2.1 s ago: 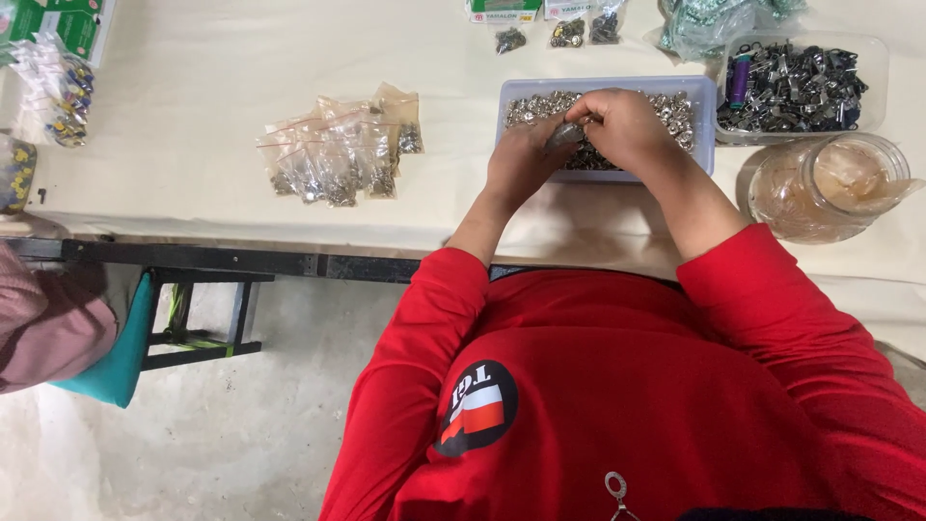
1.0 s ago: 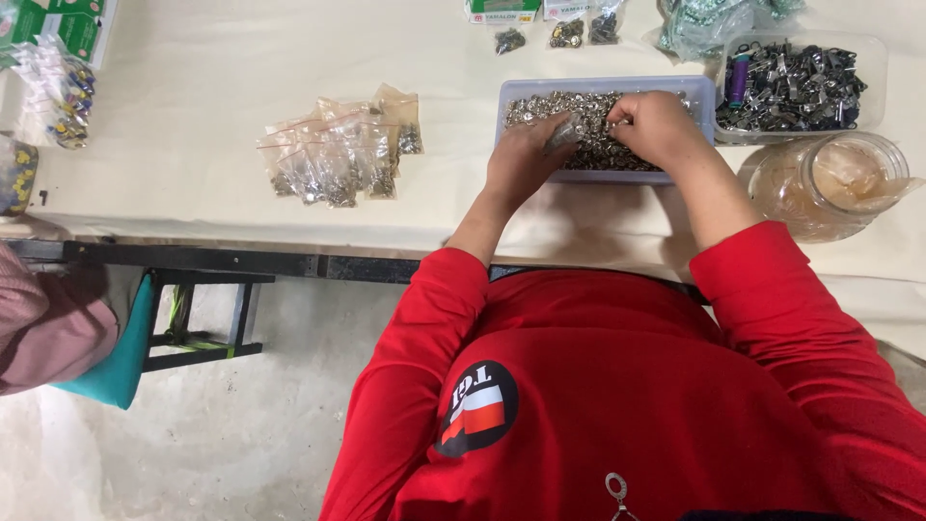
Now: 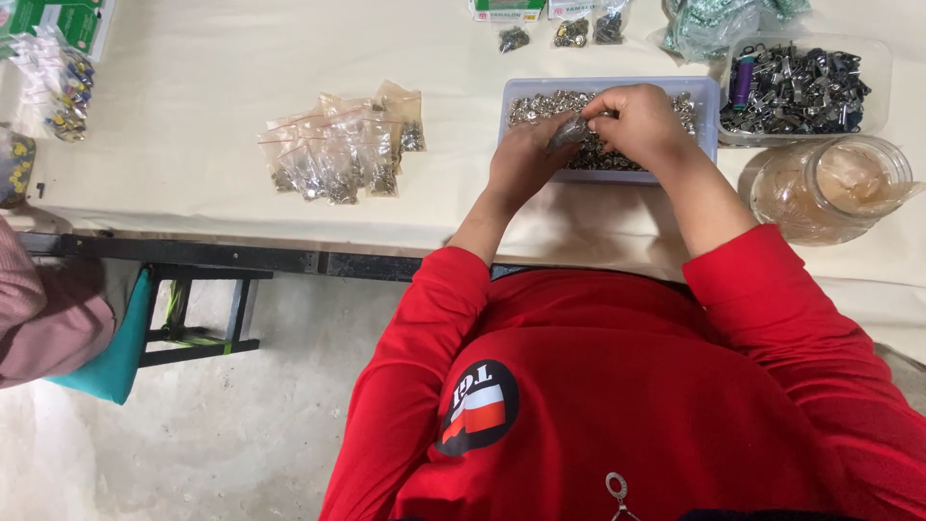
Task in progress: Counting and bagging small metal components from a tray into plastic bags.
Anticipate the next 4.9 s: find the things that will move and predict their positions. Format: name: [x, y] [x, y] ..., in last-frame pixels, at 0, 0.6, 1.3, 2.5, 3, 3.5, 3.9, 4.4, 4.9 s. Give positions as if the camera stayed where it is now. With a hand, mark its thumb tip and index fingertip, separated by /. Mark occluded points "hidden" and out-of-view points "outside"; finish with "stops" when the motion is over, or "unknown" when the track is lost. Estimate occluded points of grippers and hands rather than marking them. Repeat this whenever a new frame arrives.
small clear zip bag of metal parts: [569, 133] [569, 132] [577, 133] [409, 137] [421, 138] stops
small clear zip bag with red seal: [881, 195] [881, 195] [881, 195] hidden hidden hidden [861, 203] [728, 158] [609, 162]
left hand: [575, 146]/[574, 113] [572, 146]/[581, 113] [573, 137]/[597, 116] [396, 160]/[389, 135] [392, 169]/[363, 127] [427, 152]/[375, 106] [482, 155]/[430, 90] [635, 219]/[635, 134] [613, 181]/[608, 170]

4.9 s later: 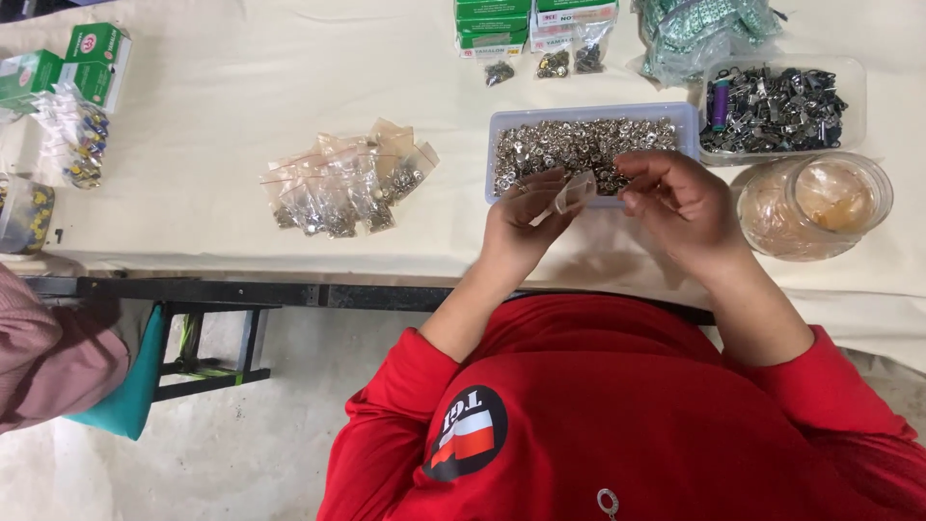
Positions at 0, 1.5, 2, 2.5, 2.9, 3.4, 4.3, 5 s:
small clear zip bag with red seal: [574, 192] [493, 150] [531, 144] [540, 150] stops
left hand: [589, 205]/[583, 195] [505, 161]/[504, 131] [546, 146]/[535, 121] [558, 161]/[547, 129] [561, 166]/[552, 133] stops
right hand: [625, 201]/[623, 169] [538, 142]/[519, 143] [592, 167]/[586, 163] [601, 152]/[594, 135] [604, 151]/[599, 136] [568, 150]/[559, 139] [562, 148]/[548, 145] [565, 150]/[547, 140]

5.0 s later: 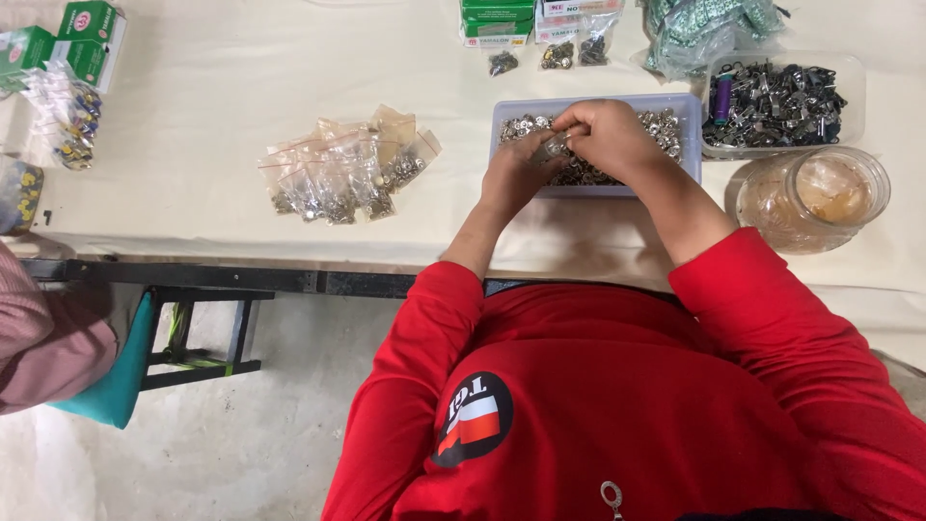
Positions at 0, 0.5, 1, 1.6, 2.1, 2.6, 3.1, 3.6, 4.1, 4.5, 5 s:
right hand: [573, 143]/[556, 133] [598, 126]/[584, 122] [602, 140]/[601, 135] [583, 138]/[575, 131] [572, 145]/[561, 133] [601, 163]/[596, 153] [595, 134]/[591, 131] [574, 139]/[562, 135] [577, 132]/[564, 130] [572, 135]/[556, 130] [597, 145]/[593, 142]

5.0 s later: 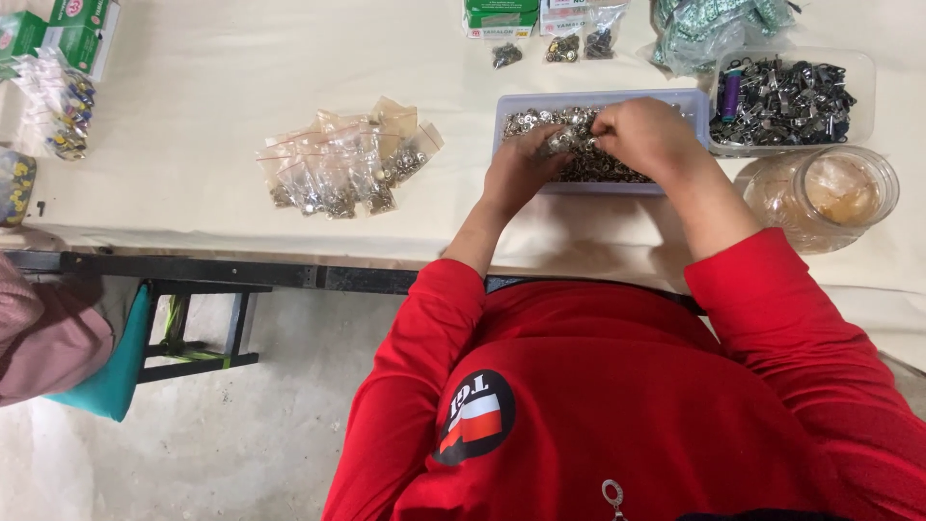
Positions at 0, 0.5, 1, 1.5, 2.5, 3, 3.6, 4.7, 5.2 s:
small clear zip bag of metal parts: [414, 152] [414, 152] [414, 152] [414, 152] [414, 152] [414, 152] [414, 152] [414, 152] [417, 119]
small clear zip bag with red seal: [558, 140] [561, 141] [557, 144] [555, 144] [556, 156] [573, 148] [571, 158] hidden [394, 190]
left hand: [569, 158]/[563, 125] [571, 160]/[564, 126] [567, 158]/[566, 127] [567, 157]/[565, 128] [550, 124]/[580, 107] [578, 191]/[592, 170] [568, 188]/[579, 169] [386, 177]/[352, 138] [403, 112]/[408, 115]
right hand: [602, 140]/[598, 137] [609, 139]/[601, 133] [581, 140]/[567, 131] [577, 132]/[564, 128] [582, 147]/[568, 133] [588, 117]/[585, 117] [585, 140]/[566, 116] [819, 194]/[822, 178] unknown

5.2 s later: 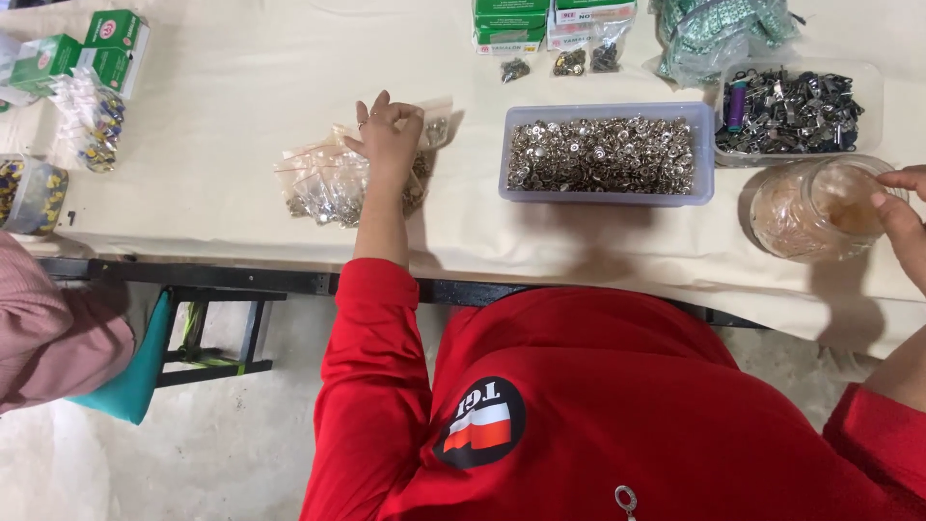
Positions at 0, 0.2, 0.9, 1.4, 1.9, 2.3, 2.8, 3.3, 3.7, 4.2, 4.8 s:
small clear zip bag of metal parts: [431, 127] [424, 143] stops
small clear zip bag with red seal: hidden hidden hidden [877, 152] [632, 173] [618, 170] [608, 190] [605, 203] [586, 187] [574, 193] [582, 204]
left hand: [417, 121]/[423, 124] [402, 139]/[409, 146] [432, 136]/[406, 111] [543, 169]/[540, 130] [608, 204]/[603, 175] [585, 187]/[592, 177] [579, 186]/[585, 179] [601, 227]/[606, 232] [572, 186]/[592, 175] [584, 197]/[586, 190] [591, 205]/[595, 197]

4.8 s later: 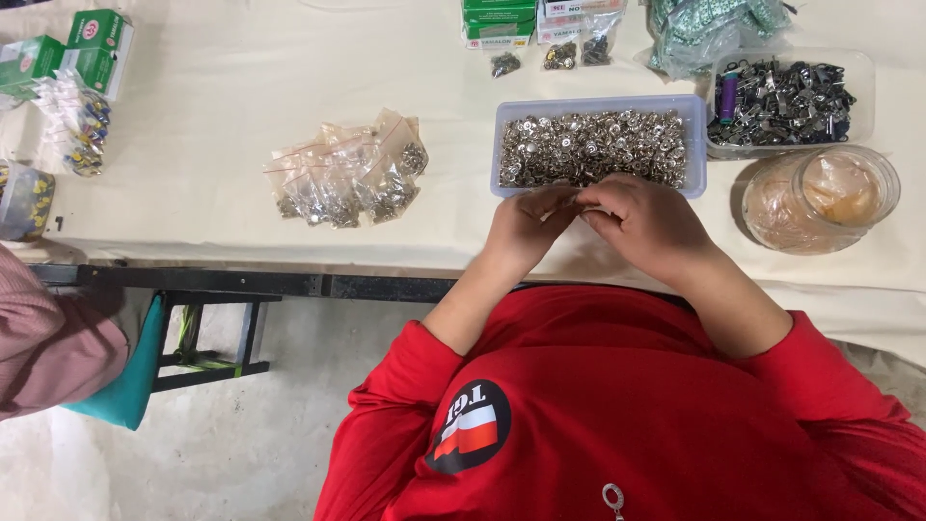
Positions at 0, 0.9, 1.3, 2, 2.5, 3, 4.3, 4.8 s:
small clear zip bag with red seal: [567, 203] [550, 277] [543, 223] [541, 138] [556, 147] stops
left hand: [576, 203]/[580, 195] [579, 277]/[599, 249] [556, 223]/[569, 188] [560, 148]/[542, 106] [569, 162]/[560, 119] [573, 166]/[565, 121] [571, 169]/[568, 128] [572, 169]/[564, 132]
right hand: [590, 210]/[583, 197] [575, 269]/[568, 277] [604, 167]/[592, 161] [591, 170]/[583, 162] [606, 145]/[605, 132] [608, 137]/[600, 124] [582, 142]/[562, 136] [580, 147]/[560, 139]

